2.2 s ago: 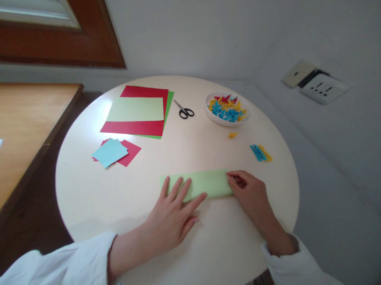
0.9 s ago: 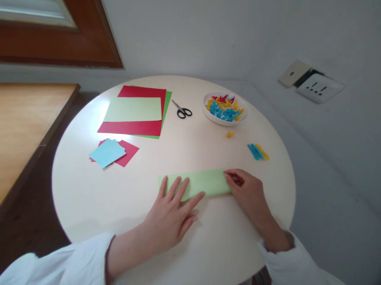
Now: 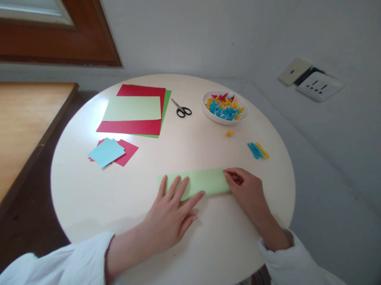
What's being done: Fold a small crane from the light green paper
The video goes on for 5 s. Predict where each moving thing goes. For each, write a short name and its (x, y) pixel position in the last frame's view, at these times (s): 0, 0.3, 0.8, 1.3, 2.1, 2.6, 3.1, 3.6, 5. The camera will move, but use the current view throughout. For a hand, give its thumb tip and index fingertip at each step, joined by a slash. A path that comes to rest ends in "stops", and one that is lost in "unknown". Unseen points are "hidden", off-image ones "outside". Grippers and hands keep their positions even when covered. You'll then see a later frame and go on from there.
left hand: (194, 214)/(203, 193) (194, 214)/(202, 190) (199, 210)/(198, 184) (215, 206)/(199, 180) (217, 222)/(209, 189) (226, 206)/(207, 177) (225, 213)/(218, 186) (227, 219)/(219, 186) (219, 219)/(204, 191)
right hand: (228, 174)/(223, 174) (227, 174)/(223, 174) (227, 174)/(223, 172) (227, 175)/(220, 173) (226, 175)/(219, 172) (226, 175)/(219, 172) (225, 174)/(218, 172) (223, 181)/(221, 173) (225, 185)/(220, 173)

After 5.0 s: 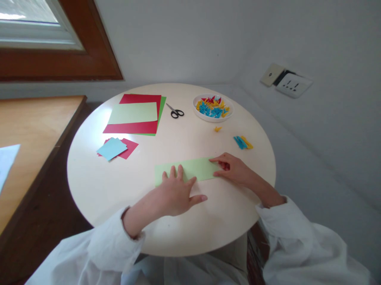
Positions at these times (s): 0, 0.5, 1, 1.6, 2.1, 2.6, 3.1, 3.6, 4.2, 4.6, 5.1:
light green folded paper: (185, 172) (186, 172) (187, 172) (188, 173) (189, 173) (187, 173) (182, 147) (174, 155) (170, 159) (166, 154) (161, 144)
left hand: (206, 196)/(195, 178) (199, 203)/(190, 189) (197, 202)/(195, 179) (195, 203)/(192, 182) (161, 204)/(166, 186) (169, 188)/(172, 180) (140, 135)/(153, 136) (170, 130)/(178, 134) (163, 128)/(173, 131) (154, 128)/(164, 127) (154, 126)/(163, 125)
right hand: (214, 172)/(210, 162) (214, 173)/(210, 163) (215, 170)/(211, 163) (191, 185)/(186, 171) (190, 185)/(186, 171) (191, 183)/(188, 168) (191, 150)/(190, 156) (174, 148)/(172, 154) (170, 155)/(169, 161) (171, 155)/(170, 161) (173, 152)/(170, 155)

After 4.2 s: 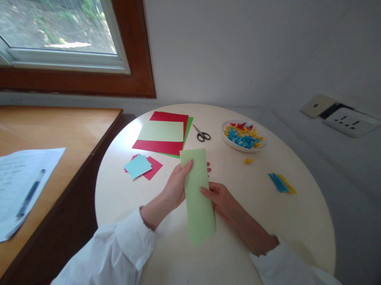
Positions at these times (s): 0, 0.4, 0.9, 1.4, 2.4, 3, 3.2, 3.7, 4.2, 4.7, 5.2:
light green folded paper: (198, 193) (192, 184) (189, 173) (185, 171) (211, 160) (213, 161) (212, 162) (213, 163) (206, 192) stops
left hand: (196, 158)/(204, 161) (184, 154)/(193, 153) (184, 152)/(192, 151) (183, 154)/(190, 155) (186, 153)/(182, 149) (188, 154)/(186, 150) (187, 154)/(186, 150) (186, 156)/(181, 155) (178, 194)/(181, 179) (198, 221)/(207, 201) (198, 219)/(205, 199)
right hand: (199, 189)/(194, 192) (199, 189)/(195, 192) (202, 186)/(196, 186) (198, 198)/(203, 176) (241, 168)/(235, 168) (243, 166)/(238, 166) (242, 166)/(238, 165) (239, 165)/(237, 165) (230, 185)/(229, 172) (235, 182)/(234, 169) (205, 222)/(204, 200)

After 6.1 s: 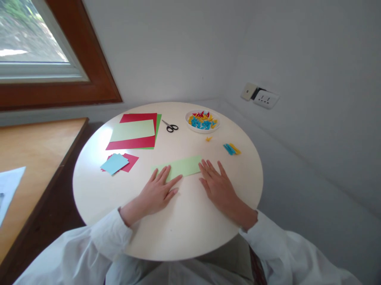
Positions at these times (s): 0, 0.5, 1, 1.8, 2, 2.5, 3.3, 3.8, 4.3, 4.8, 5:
left hand: (176, 190)/(182, 176) (186, 186)/(190, 175) (164, 189)/(168, 182) (156, 202)/(163, 186) (163, 210)/(168, 185) (164, 210)/(169, 187) unknown
right hand: (200, 178)/(198, 165) (193, 184)/(190, 172) (194, 183)/(190, 172) (196, 179)/(192, 171) (196, 176)/(193, 175) (174, 186)/(180, 184) (182, 182)/(187, 179) (199, 173)/(205, 170) (206, 171)/(212, 167) stops

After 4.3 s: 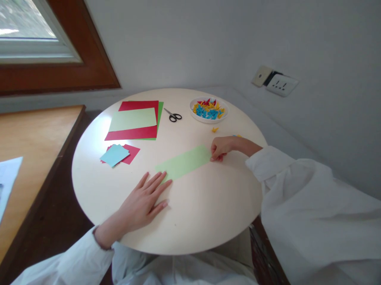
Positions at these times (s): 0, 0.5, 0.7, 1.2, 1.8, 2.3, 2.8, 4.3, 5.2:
light green folded paper: (183, 164) (184, 163) (184, 163) (185, 163) (184, 167) (183, 175) (183, 175) (181, 176) (178, 172)
right hand: (212, 164)/(218, 160) (214, 164)/(218, 159) (215, 163)/(218, 159) (217, 162)/(220, 159) (201, 173)/(195, 167) (192, 184)/(189, 183) (182, 180)/(177, 181) (183, 181)/(177, 180) (191, 168)/(185, 168)

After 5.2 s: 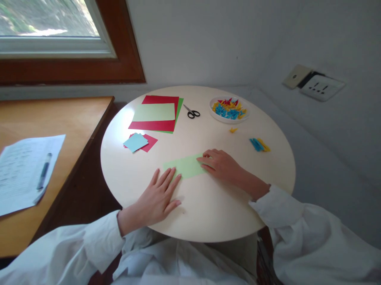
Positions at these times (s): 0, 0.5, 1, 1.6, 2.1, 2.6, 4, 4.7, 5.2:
light green folded paper: (191, 166) (191, 166) (191, 165) (192, 165) (195, 167) (188, 167) (184, 168) stops
left hand: (179, 201)/(181, 176) (181, 201)/(182, 177) (180, 201)/(182, 176) (180, 202)/(182, 176) (176, 191)/(181, 176) (180, 177)/(171, 180) unknown
right hand: (204, 164)/(198, 163) (190, 178)/(197, 182) (204, 175)/(210, 176) (229, 165)/(235, 168) (209, 176)/(201, 173) (190, 181)/(184, 173) (193, 181)/(185, 175) (194, 181)/(185, 176) (197, 181)/(188, 176)

